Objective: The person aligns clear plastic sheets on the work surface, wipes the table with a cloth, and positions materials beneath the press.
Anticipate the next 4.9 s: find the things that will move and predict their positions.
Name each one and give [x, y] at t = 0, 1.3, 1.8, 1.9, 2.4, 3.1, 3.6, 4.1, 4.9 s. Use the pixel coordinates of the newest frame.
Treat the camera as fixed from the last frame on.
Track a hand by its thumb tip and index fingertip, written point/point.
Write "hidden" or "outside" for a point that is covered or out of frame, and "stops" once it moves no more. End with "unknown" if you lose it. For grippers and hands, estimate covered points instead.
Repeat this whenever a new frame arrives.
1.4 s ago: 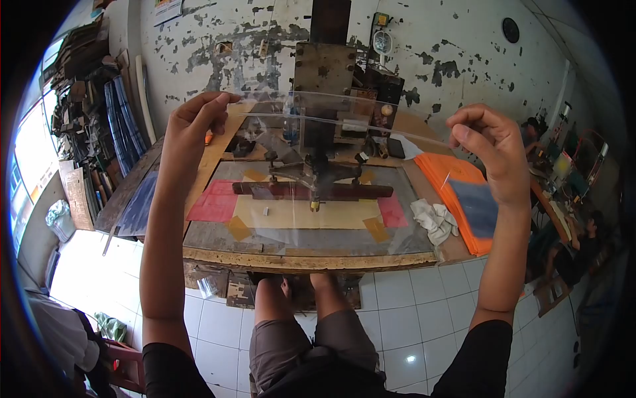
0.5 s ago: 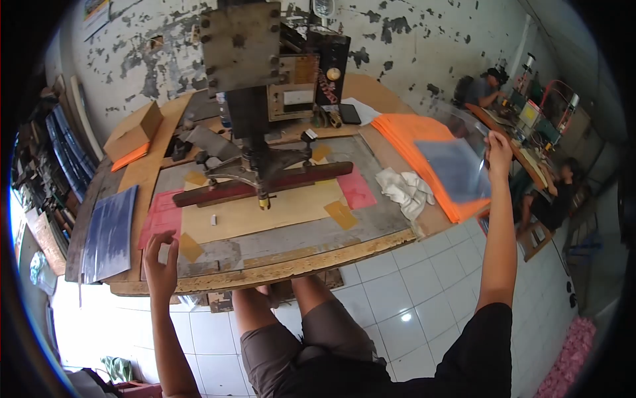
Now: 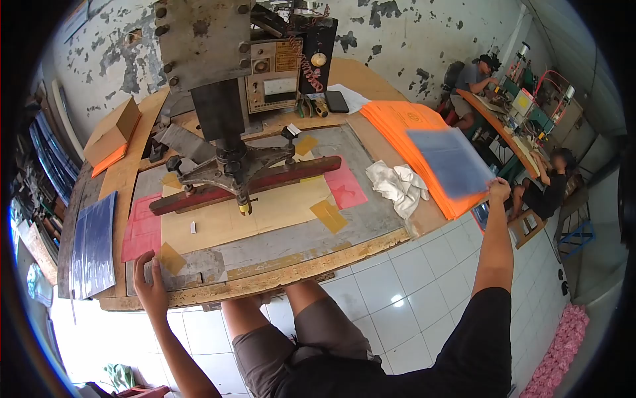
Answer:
left hand: [153, 261]/[151, 254] [157, 261]/[155, 255] [162, 281]/[156, 268] [177, 298]/[166, 282] [188, 306]/[169, 295] [98, 214]/[92, 205] [117, 219]/[107, 203] [115, 217]/[107, 204] [112, 216]/[108, 205]
right hand: [495, 177]/[496, 176] [445, 163]/[454, 158] [349, 238]/[353, 213] [333, 258]/[332, 240] [337, 267]/[335, 249] [339, 268]/[340, 248] [342, 273]/[344, 251] stops

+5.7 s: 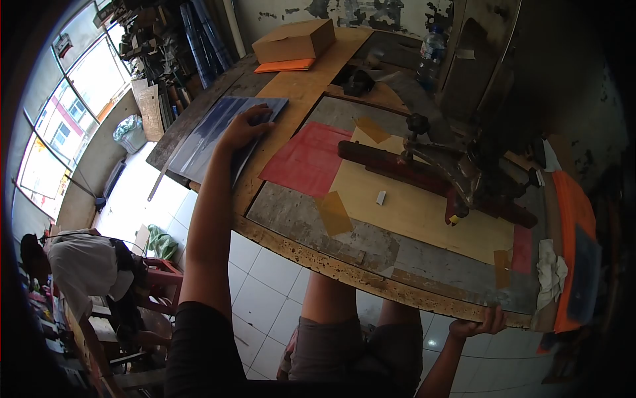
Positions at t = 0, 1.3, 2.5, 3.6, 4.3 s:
clear plastic sheet: hidden [220, 141] [223, 141] [215, 137] [175, 132]
left hand: [273, 126]/[270, 109] [259, 119]/[258, 100] [259, 115]/[263, 105] [200, 109]/[205, 97] [151, 79]/[150, 78]

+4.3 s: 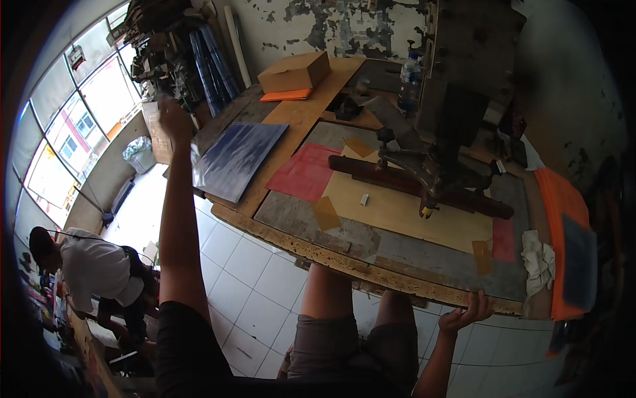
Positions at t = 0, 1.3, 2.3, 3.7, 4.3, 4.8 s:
clear plastic sheet: [194, 149] [403, 257] [399, 256] [405, 254] stops
white cloth: [538, 262] [533, 256] [500, 243] [455, 254] [506, 281] [477, 280]
left hand: [175, 102]/[174, 101] [382, 310]/[387, 280] [401, 314]/[413, 290] [392, 310]/[408, 293] [393, 309]/[410, 294] [397, 324]/[410, 312]
right hand: [459, 310]/[473, 293] [527, 267]/[548, 249] [473, 259]/[482, 240] [455, 282]/[451, 265] [478, 294]/[486, 278] [449, 305]/[458, 287]

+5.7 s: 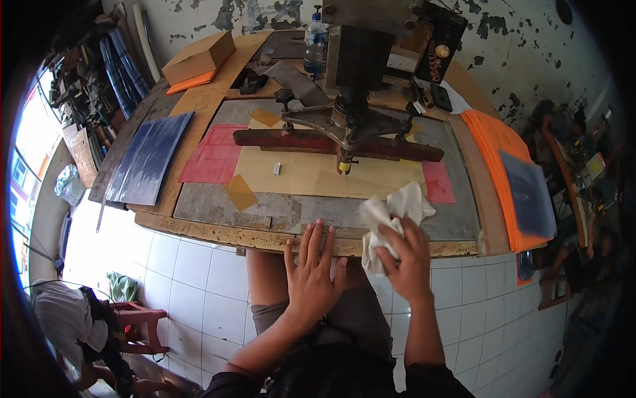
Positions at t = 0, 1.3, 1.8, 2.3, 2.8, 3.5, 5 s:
white cloth: [394, 219] [420, 179] [444, 200] [424, 216] [406, 219] [396, 195] [402, 219]
left hand: [339, 261]/[329, 229] [319, 257]/[312, 220] [319, 255]/[312, 219] [321, 256]/[314, 217] [320, 250]/[309, 210] [326, 238]/[327, 209] [330, 241]/[325, 204]
right hand: [376, 249]/[382, 228] [410, 188]/[416, 175] [423, 211]/[433, 194] [403, 230]/[411, 217] [398, 247]/[403, 224] [386, 220]/[392, 197] [420, 243]/[409, 222]

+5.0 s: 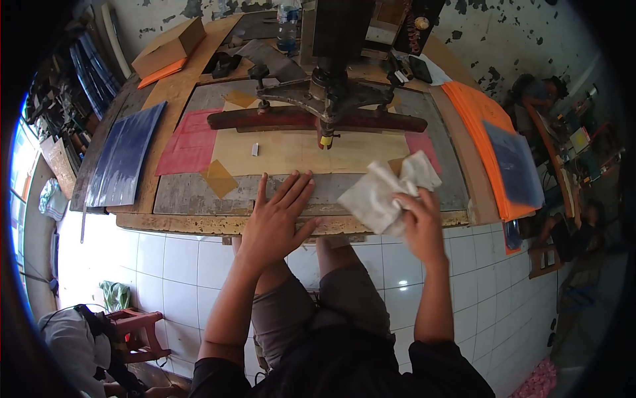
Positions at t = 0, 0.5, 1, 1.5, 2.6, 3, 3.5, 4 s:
white cloth: [390, 192] [384, 193] [388, 186] [364, 201] [443, 200] [374, 166] [326, 178] [463, 166]
left hand: [317, 220]/[308, 181] [317, 220]/[309, 180] [318, 220]/[308, 181] [318, 221]/[308, 182] [316, 250]/[312, 213] [312, 255]/[315, 221] [313, 256]/[314, 220] [317, 265]/[314, 220]
right hand: [410, 215]/[397, 194] [384, 234]/[372, 198] [374, 210]/[377, 186] [355, 232]/[354, 205] [453, 199]/[452, 187] [359, 188]/[357, 169] [330, 217]/[314, 199] [463, 173]/[469, 154]

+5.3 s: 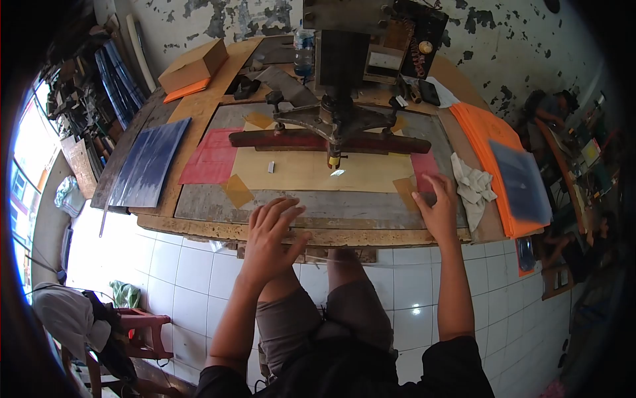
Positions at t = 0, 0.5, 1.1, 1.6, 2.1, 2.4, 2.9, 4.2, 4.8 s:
white cloth: [473, 189] [469, 184] [468, 193] [358, 194] [391, 181] [354, 175] [334, 186] [348, 207] [423, 165]
left hand: [305, 234]/[299, 209] [312, 237]/[312, 205] [307, 241]/[308, 216] [311, 241]/[310, 216] [328, 245]/[325, 221] [327, 245]/[321, 223] [326, 247]/[323, 226] [327, 247]/[310, 196] [329, 246]/[315, 199]
right hand: [415, 193]/[427, 174] [463, 194]/[478, 176] [482, 199]/[474, 184] [360, 231]/[340, 213] [381, 199]/[385, 176] [354, 196]/[354, 176] [346, 205]/[339, 190] [358, 236]/[347, 216] [414, 180]/[414, 167]

